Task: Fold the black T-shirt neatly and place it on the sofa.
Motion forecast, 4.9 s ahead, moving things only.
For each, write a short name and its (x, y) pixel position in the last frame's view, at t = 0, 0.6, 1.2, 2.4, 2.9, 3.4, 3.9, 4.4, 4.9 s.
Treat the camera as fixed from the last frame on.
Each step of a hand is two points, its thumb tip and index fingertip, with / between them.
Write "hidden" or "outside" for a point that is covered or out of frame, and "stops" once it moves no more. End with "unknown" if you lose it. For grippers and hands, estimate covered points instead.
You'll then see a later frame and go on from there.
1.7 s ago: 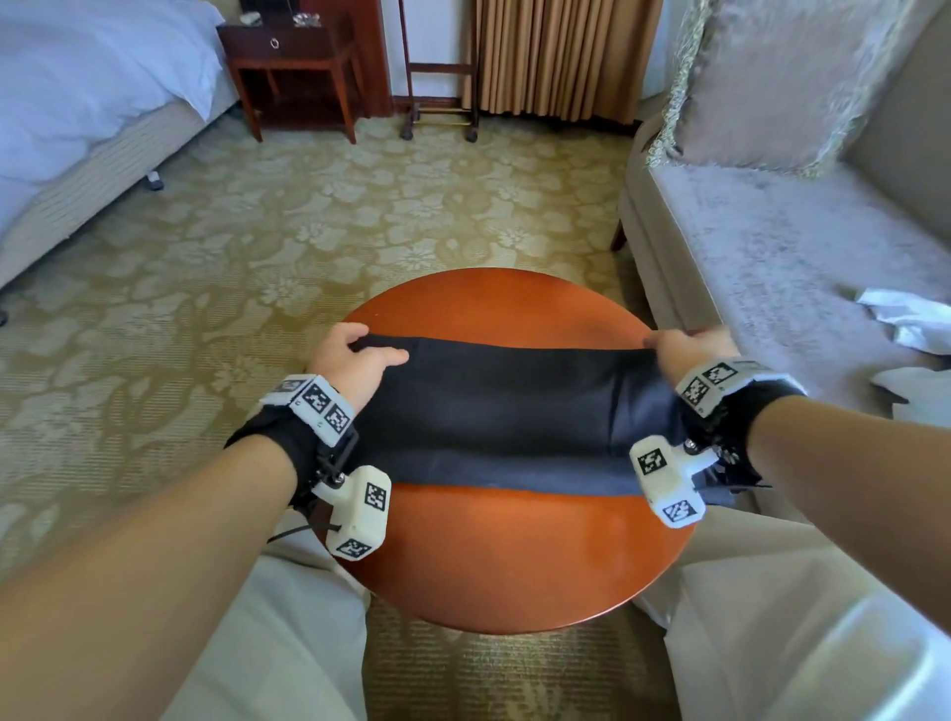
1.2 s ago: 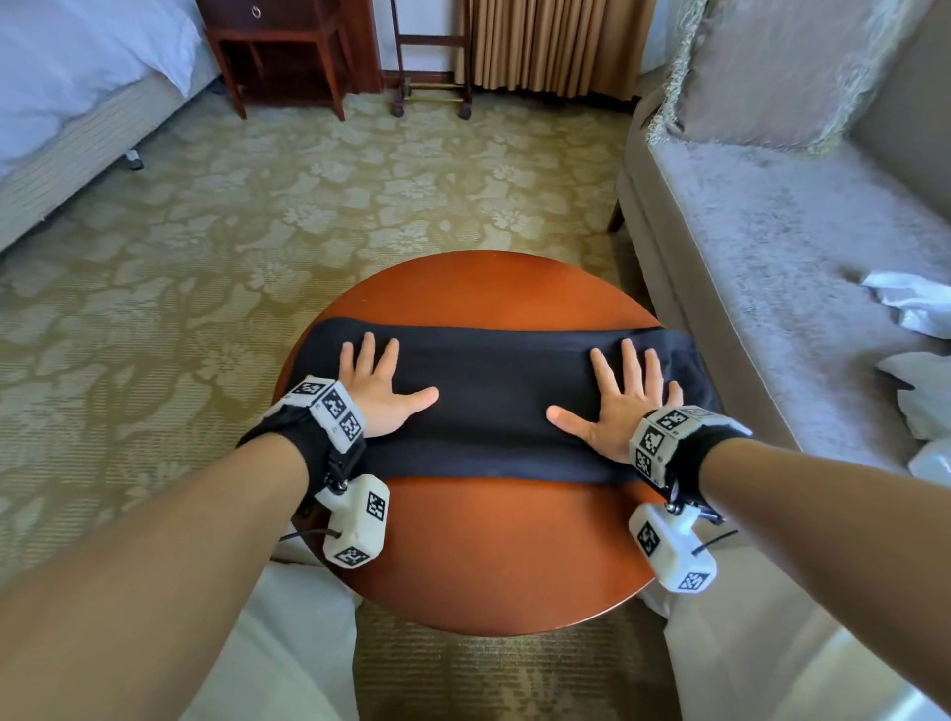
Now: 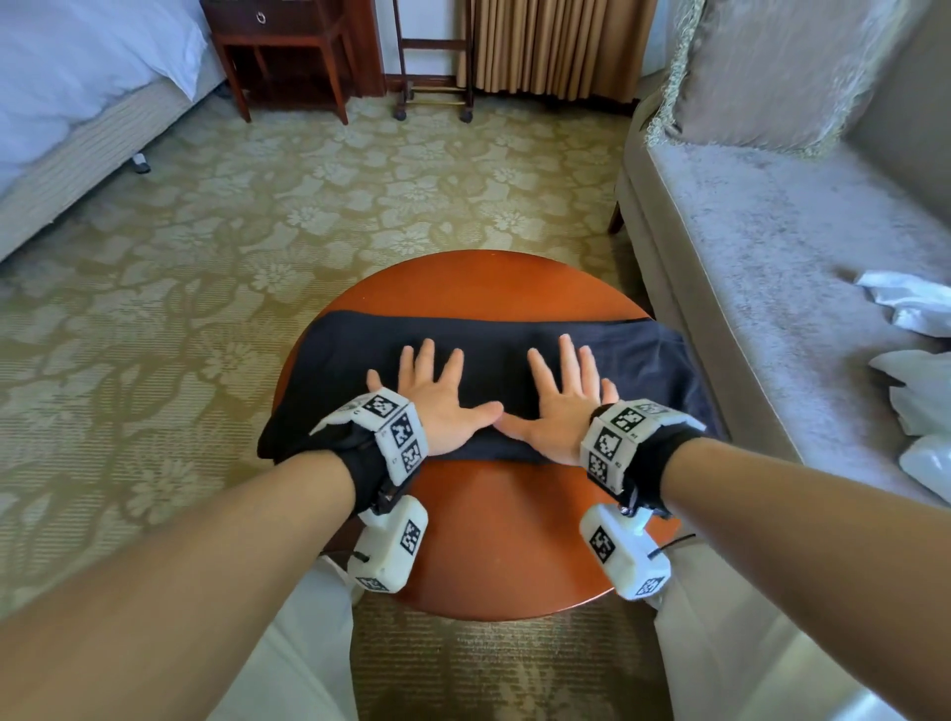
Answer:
black T-shirt: (493, 384) (486, 393) (461, 421) (463, 466) (474, 450) (482, 465) (486, 403) (484, 360) (477, 366)
left hand: (500, 405)/(458, 351) (470, 473)/(428, 400) (405, 456)/(402, 424) (408, 541)/(365, 540) (360, 448)/(363, 453) (371, 459)/(369, 415) (387, 350)/(370, 346) (415, 294)/(409, 291) (416, 295)/(396, 315)
right hand: (493, 415)/(531, 350) (547, 422)/(586, 352) (472, 463)/(528, 381) (533, 560)/(542, 569) (543, 471)/(570, 499) (631, 518)/(640, 450) (580, 363)/(615, 390) (553, 301)/(560, 312) (539, 301)/(548, 319)

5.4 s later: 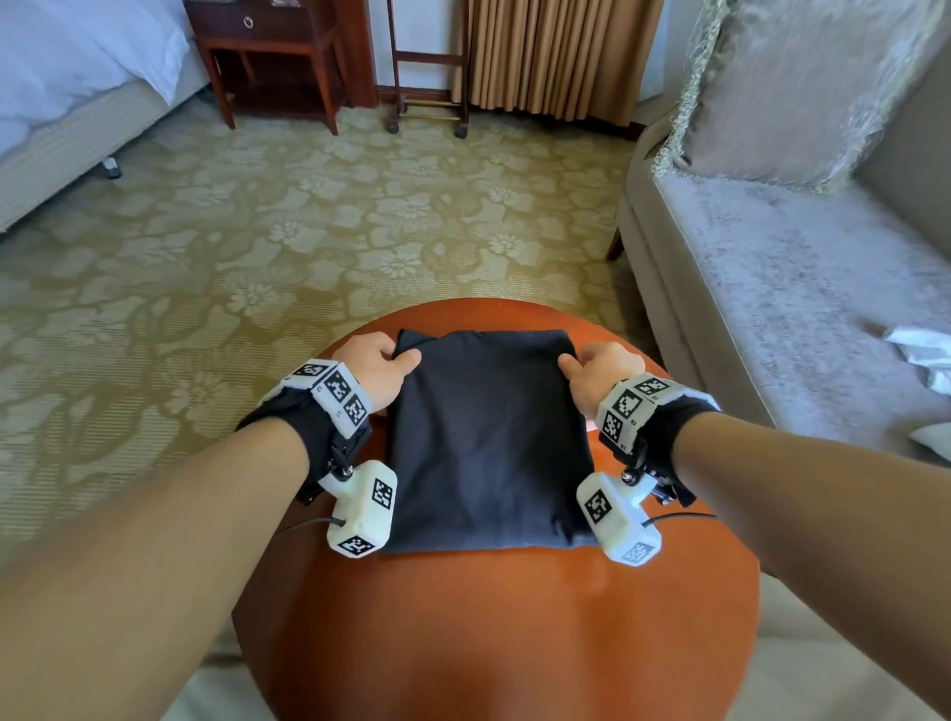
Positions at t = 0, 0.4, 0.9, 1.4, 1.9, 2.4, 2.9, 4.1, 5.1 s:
black T-shirt: (487, 442) (483, 444) (488, 448) (495, 482) (509, 578) (508, 613) (520, 601) (500, 502) (521, 517)
left hand: (417, 348)/(391, 368) (462, 377)/(431, 330) (461, 410)/(414, 343) (450, 551)/(381, 534) (419, 628)/(392, 612) (396, 712)/(400, 607) (390, 587)/(394, 577) (426, 449)/(395, 464) (478, 503)/(384, 461)
right hand: (565, 354)/(572, 371) (489, 386)/(515, 330) (510, 422)/(559, 354) (584, 556)/(604, 551) (622, 659)/(630, 624) (630, 694)/(621, 617) (637, 628)/(652, 624) (595, 464)/(636, 451) (591, 492)/(651, 461)

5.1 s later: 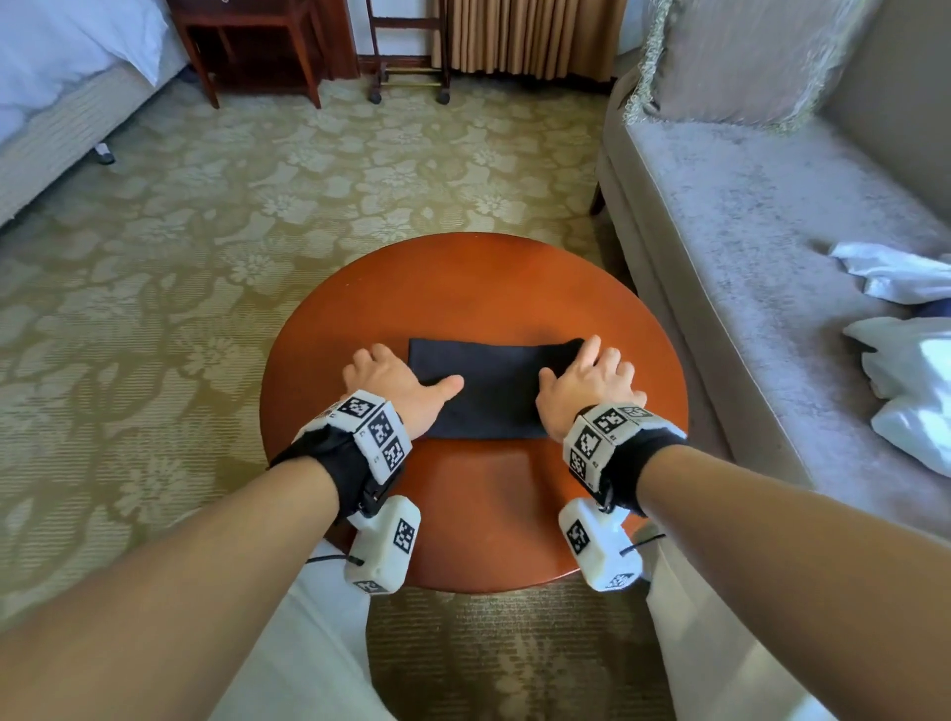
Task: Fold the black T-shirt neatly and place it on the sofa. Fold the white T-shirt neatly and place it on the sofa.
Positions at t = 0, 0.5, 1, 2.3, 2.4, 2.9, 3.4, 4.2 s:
black T-shirt: (493, 389) (534, 428) (892, 458) outside outside outside outside outside
white T-shirt with chest logo: (909, 384) (909, 384) (909, 384) (909, 384) (909, 384) (909, 384) (909, 384) (930, 373)
right hand: (548, 365)/(598, 341) (586, 417)/(601, 419) outside outside outside outside outside outside

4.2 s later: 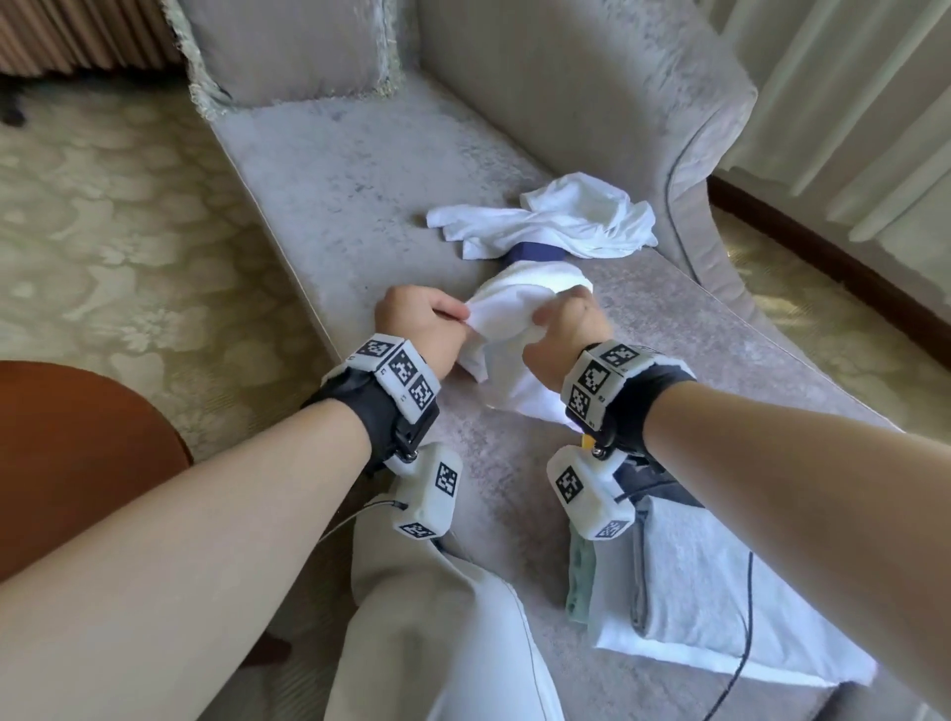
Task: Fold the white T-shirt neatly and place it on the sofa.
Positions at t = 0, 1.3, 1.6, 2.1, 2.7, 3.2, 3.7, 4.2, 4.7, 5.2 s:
white T-shirt with chest logo: (513, 330) hidden outside outside outside outside outside outside outside outside

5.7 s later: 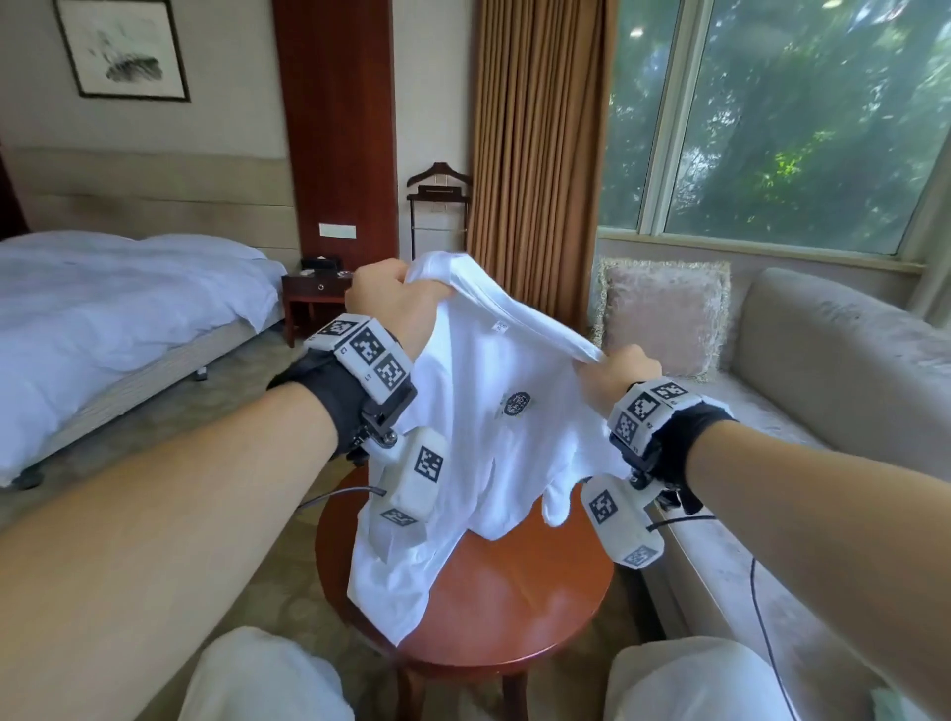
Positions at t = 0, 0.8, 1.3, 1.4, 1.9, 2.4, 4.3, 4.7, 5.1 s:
white T-shirt with chest logo: (468, 424) (485, 484) (482, 538) (473, 551) (461, 542) (466, 553) (500, 546) (495, 544) (437, 555)
left hand: (445, 291)/(408, 298) (324, 157)/(274, 154) (387, 357)/(348, 353) (391, 381)/(358, 383) (368, 435)/(377, 429) (392, 444)/(389, 446) (488, 504)/(479, 464) (491, 497)/(466, 456) (409, 487)/(393, 477)
right hand: (582, 355)/(596, 383) (606, 226)/(633, 255) (554, 401)/(588, 405) (552, 416)/(582, 418) (544, 446)/(552, 452) (527, 459)/(532, 463) (609, 484)/(619, 483) (550, 455)/(566, 448) (420, 492)/(446, 471)

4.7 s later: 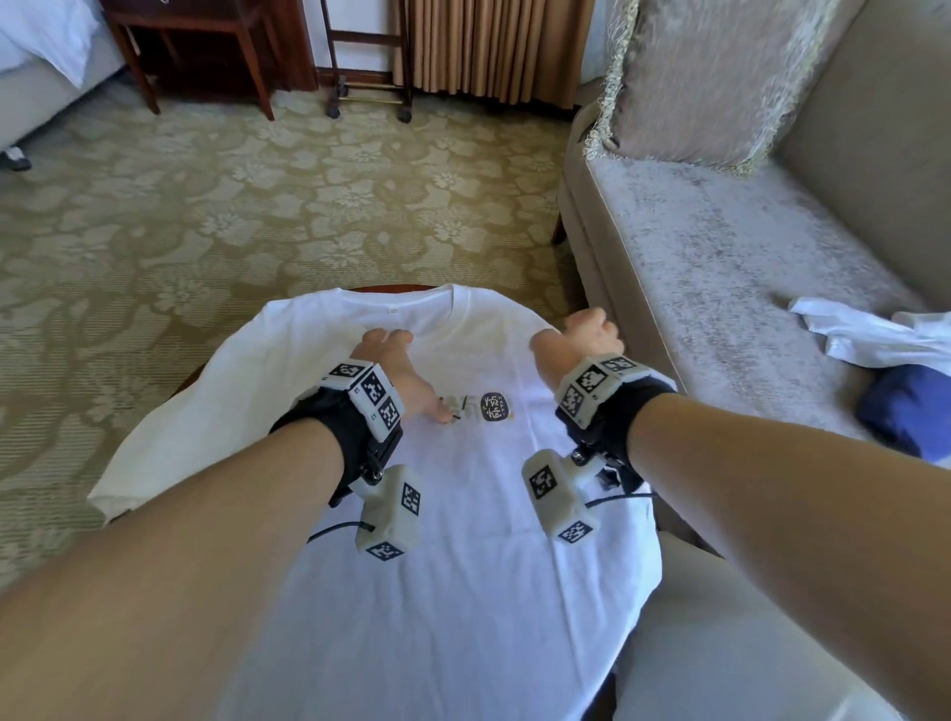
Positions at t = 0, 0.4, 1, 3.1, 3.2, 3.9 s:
white T-shirt with chest logo: (453, 491) (358, 516) (355, 516) hidden hidden (410, 526)
left hand: (446, 414)/(403, 335) (298, 410)/(273, 384) (274, 413)/(208, 373) unknown
right hand: (549, 344)/(575, 325) (317, 419)/(367, 368) (310, 422)/(365, 371) unknown

